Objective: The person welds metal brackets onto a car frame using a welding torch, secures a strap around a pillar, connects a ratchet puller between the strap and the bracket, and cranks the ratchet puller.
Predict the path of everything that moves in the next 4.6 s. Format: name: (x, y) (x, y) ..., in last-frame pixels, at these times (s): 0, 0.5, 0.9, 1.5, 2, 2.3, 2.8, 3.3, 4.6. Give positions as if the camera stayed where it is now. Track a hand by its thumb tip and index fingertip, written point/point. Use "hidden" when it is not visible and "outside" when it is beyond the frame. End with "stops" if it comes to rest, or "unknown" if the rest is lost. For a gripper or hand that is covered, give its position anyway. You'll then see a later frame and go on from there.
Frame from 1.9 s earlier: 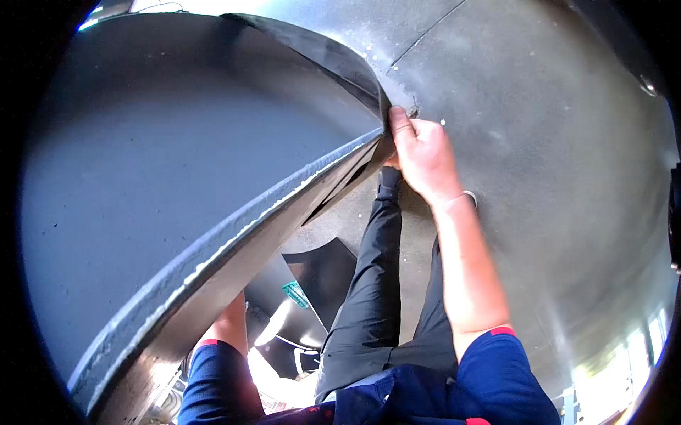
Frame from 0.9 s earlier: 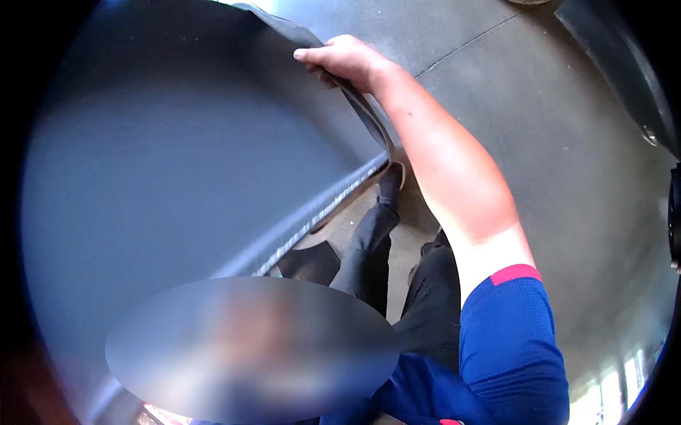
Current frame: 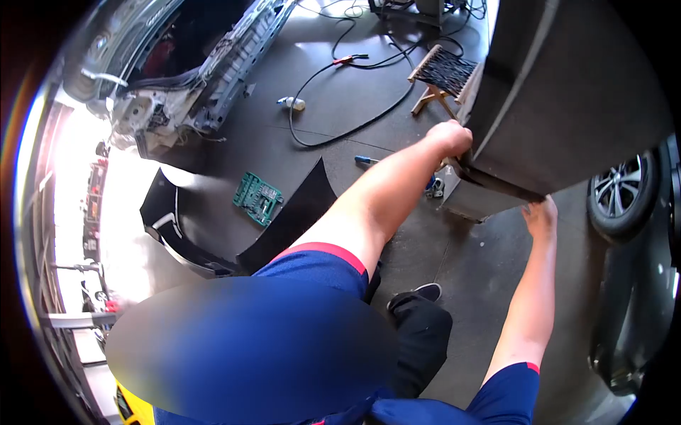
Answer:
gray webbing strap: (495, 175) (478, 109) (466, 95) (462, 80) (430, 56) stops
ratchet cable puller with blue handle: (431, 185) (431, 185) (431, 185) (409, 185) (336, 177) (337, 151) (347, 101) (278, 57) (274, 136)
left hand: (460, 137)/(458, 139) (466, 140)/(455, 148) (467, 148)/(456, 157) (463, 145)/(452, 160) (322, 132)/(312, 153) (315, 107)/(315, 105) (291, 30)/(295, 29) (272, 29)/(279, 30) (197, 86)/(199, 83)
right hand: (539, 189)/(534, 183) (552, 190)/(544, 186) (396, 187)/(404, 173) (340, 152)/(344, 160) (285, 111)/(293, 119) (291, 100)/(299, 110) (313, 43)/(309, 57) (245, 4)/(239, 20) (217, 74)/(224, 87)

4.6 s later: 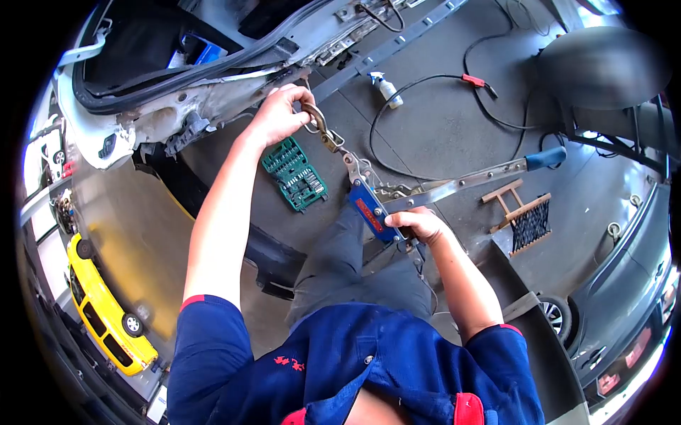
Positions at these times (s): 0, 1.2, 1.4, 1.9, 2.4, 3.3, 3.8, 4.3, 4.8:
ratchet cable puller with blue handle: (375, 204) (409, 199) (404, 207) (403, 213) (437, 222) (395, 178) (414, 199) (376, 187) (381, 183)
left hand: (305, 117)/(310, 108) (424, 195)/(427, 197) (419, 203)/(422, 204) (422, 219)/(426, 217) (433, 190)/(438, 186) (439, 135)/(439, 128) (451, 184)/(451, 179) (450, 244)/(454, 241) (377, 119)/(374, 116)
right hand: (389, 221)/(378, 214) (427, 219)/(417, 213) (424, 232)/(421, 226) (417, 262)/(410, 266) (444, 269)/(445, 264) (453, 301)/(460, 284) (427, 232)/(421, 226) (415, 236)/(411, 228) (410, 235)/(406, 233)

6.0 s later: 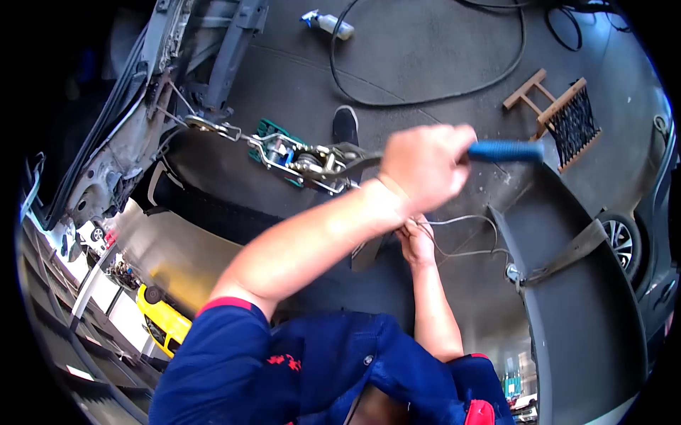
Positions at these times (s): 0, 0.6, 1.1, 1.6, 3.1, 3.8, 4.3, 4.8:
ratchet cable puller with blue handle: (300, 159) (321, 178) (308, 162) (309, 156) (312, 163) (302, 163) (321, 174) (304, 149)
left hand: (460, 162)/(462, 148) (387, 83)/(384, 79) (227, 55)/(230, 61) (201, 45)/(205, 48) (457, 190)/(462, 180) (450, 204)/(454, 189) (328, 60)/(315, 61) (205, 19)/(204, 24)
right hand: (406, 217)/(406, 212) (398, 216)/(400, 211) (391, 209)/(393, 203) (391, 200)/(391, 195) (398, 223)/(396, 220) (395, 216)/(390, 217) (382, 220)/(377, 223) (385, 209)/(382, 210)

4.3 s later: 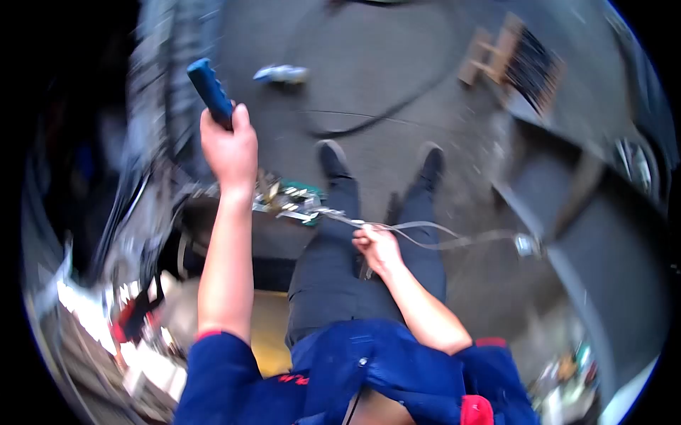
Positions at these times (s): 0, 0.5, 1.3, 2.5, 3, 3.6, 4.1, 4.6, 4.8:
ratchet cable puller with blue handle: (285, 199) (274, 185) (309, 209) (320, 199) (313, 200) (373, 229) (362, 219) (342, 213) (297, 235)
left hand: (246, 115)/(240, 119) (169, 112)/(170, 116) (319, 146)/(320, 144) (258, 141)/(258, 129) (248, 134)/(251, 126) (219, 131)/(220, 120) (222, 144)/(223, 132) (233, 159)/(231, 147) (265, 179)/(270, 171)
right hand: (366, 224)/(362, 229) (359, 212)/(357, 214) (348, 216)/(346, 219) (427, 221)/(432, 203) (461, 226)/(445, 216) (492, 249)/(478, 249) (508, 252)/(499, 249) (509, 227)/(511, 213) (515, 220)/(508, 220)

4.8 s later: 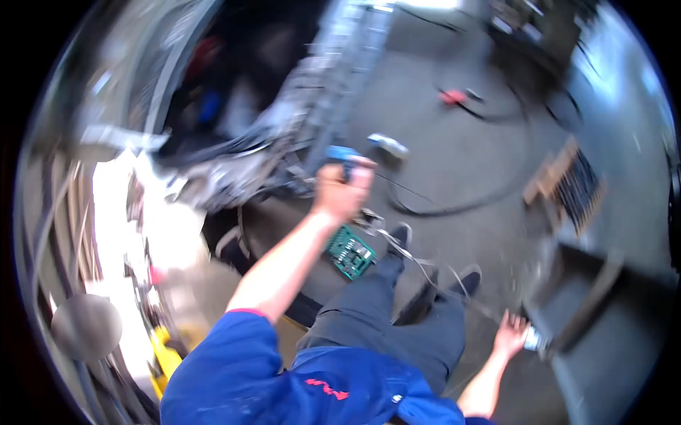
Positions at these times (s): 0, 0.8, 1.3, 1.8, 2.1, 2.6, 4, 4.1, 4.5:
ratchet cable puller with blue handle: (362, 218) (296, 230) (297, 227) (336, 218) (295, 237) (362, 210) (293, 225) (275, 224) (299, 237)
left hand: (364, 171)/(369, 170) (319, 216)/(315, 208) (336, 214)/(329, 211) (409, 277)/(404, 273) (294, 198)/(286, 193) (399, 245)/(392, 241) (344, 250)/(333, 239) (312, 224)/(299, 215) (283, 189)/(285, 192)
right hand: (529, 322)/(523, 321) (495, 322)/(501, 319) (482, 237)/(488, 238) (490, 236)/(495, 240) (505, 267)/(510, 272) (512, 326)/(514, 334) (511, 252)/(507, 257) stops

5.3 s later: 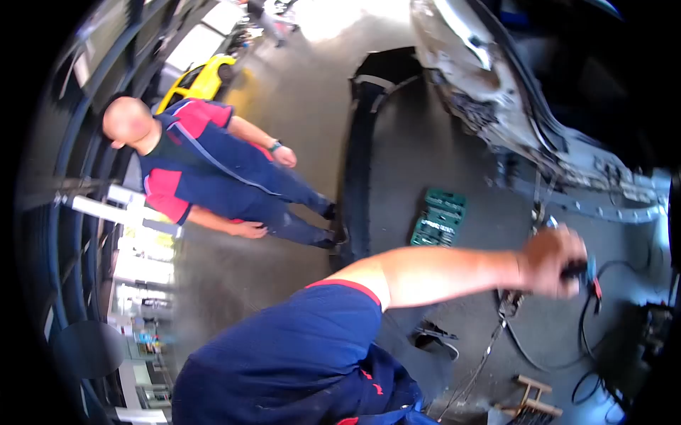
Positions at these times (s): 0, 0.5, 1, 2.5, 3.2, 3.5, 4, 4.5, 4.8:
ratchet cable puller with blue handle: (513, 301) (505, 286) (519, 298) (507, 298) (508, 295) (506, 294) (512, 299) (513, 284) (520, 283)
left hand: (572, 290)/(574, 269) (480, 403)/(482, 401) (576, 288)/(578, 282) (315, 317)/(315, 316) (328, 289)/(331, 287) (325, 291)/(328, 288) (336, 275)/(339, 271) (339, 276)/(342, 276) (369, 235)/(371, 236)
right hand: (453, 424)/(449, 420) outside outside (505, 330)/(506, 322) (527, 235)/(522, 252) (516, 309)/(513, 305) (501, 361)/(500, 355) (544, 287)/(541, 285) (543, 263)/(540, 268)

